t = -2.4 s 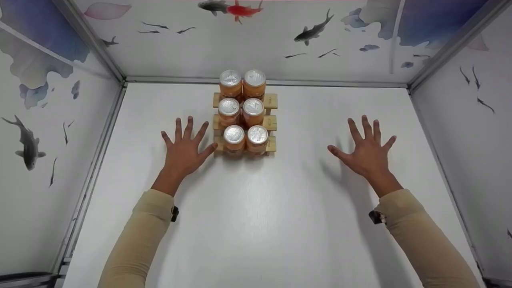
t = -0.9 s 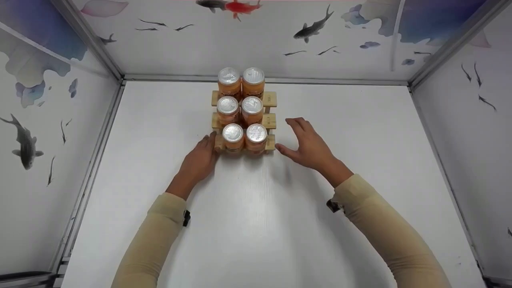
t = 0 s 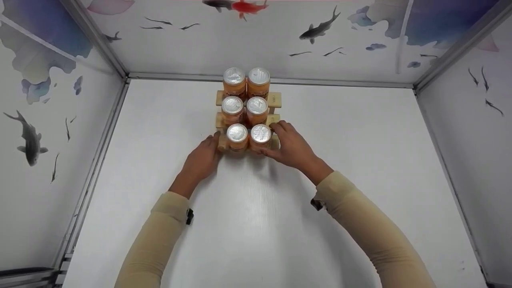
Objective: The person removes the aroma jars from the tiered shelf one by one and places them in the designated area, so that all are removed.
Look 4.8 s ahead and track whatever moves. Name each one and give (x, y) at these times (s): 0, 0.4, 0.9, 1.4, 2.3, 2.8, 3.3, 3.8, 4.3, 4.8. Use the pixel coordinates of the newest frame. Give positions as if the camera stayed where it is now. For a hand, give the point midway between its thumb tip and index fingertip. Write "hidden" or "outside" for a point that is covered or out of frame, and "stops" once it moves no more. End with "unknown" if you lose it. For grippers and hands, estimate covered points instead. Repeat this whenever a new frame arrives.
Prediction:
orange jar with silver lid: (260, 138) (260, 138) (261, 137) (278, 134) (300, 132) stops
right hand: (267, 140) (262, 139) (264, 139) (281, 135) (303, 131) (303, 130) (303, 130) (303, 130) (305, 125) (290, 126)

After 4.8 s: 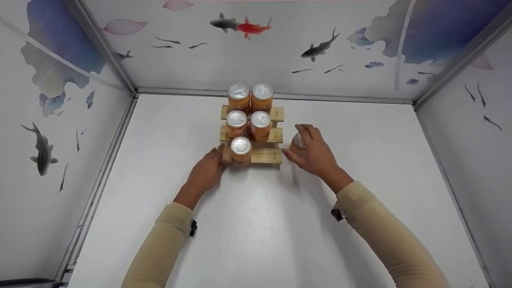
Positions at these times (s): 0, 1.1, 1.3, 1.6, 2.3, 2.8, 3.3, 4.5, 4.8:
orange jar with silver lid: (241, 150) (241, 150) (241, 150) (241, 150) (241, 150) (241, 150) (246, 151) (277, 155) (286, 155)
right hand: (292, 139) (261, 151) (257, 152) (252, 151) (244, 150) (243, 150) (249, 150) (278, 155) (288, 154)

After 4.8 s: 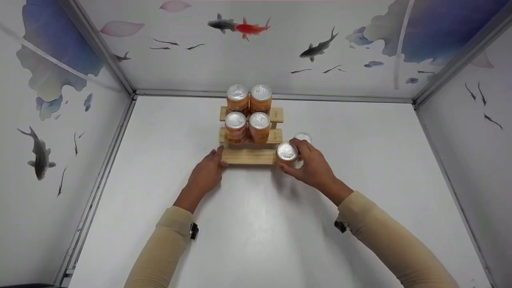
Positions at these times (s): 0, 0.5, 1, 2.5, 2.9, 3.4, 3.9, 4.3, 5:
orange jar with silver lid: (286, 156) (296, 158) (310, 161) (322, 148) stops
right hand: (287, 156) (298, 157) (311, 161) (325, 146) stops

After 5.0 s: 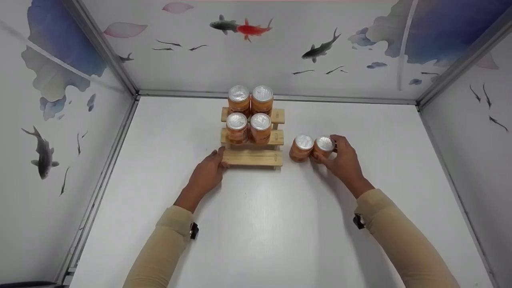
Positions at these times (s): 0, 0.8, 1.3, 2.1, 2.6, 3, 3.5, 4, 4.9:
orange jar with silver lid: (260, 128) (260, 128) (260, 128) (260, 128) (260, 128) (260, 128) (261, 127) (261, 127) (273, 127)
right hand: (326, 147) (326, 144) (319, 135) (289, 132) (275, 131) (268, 129) (264, 127) (264, 127) (277, 126)

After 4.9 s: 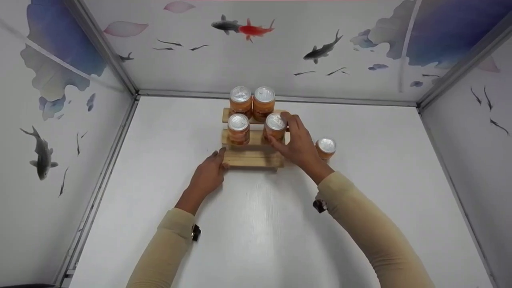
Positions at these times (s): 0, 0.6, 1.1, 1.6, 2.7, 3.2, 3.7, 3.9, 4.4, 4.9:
orange jar with silver lid: (274, 128) (289, 127) (304, 129) (321, 129) (353, 131) (352, 138) (349, 143) (347, 146) (346, 150) (345, 152)
right hand: (278, 127) (293, 127) (307, 129) (324, 129) (356, 130) (355, 137) (350, 143) (350, 145) (348, 150) (347, 151)

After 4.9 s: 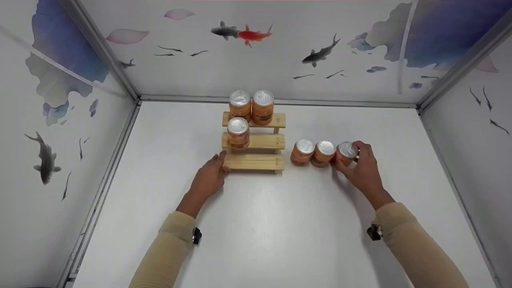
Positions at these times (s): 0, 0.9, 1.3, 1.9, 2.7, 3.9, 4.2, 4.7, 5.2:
right hand: (347, 153) (347, 153) (346, 153) (347, 154) (346, 154) (348, 152) (351, 148) (346, 140) (335, 135)

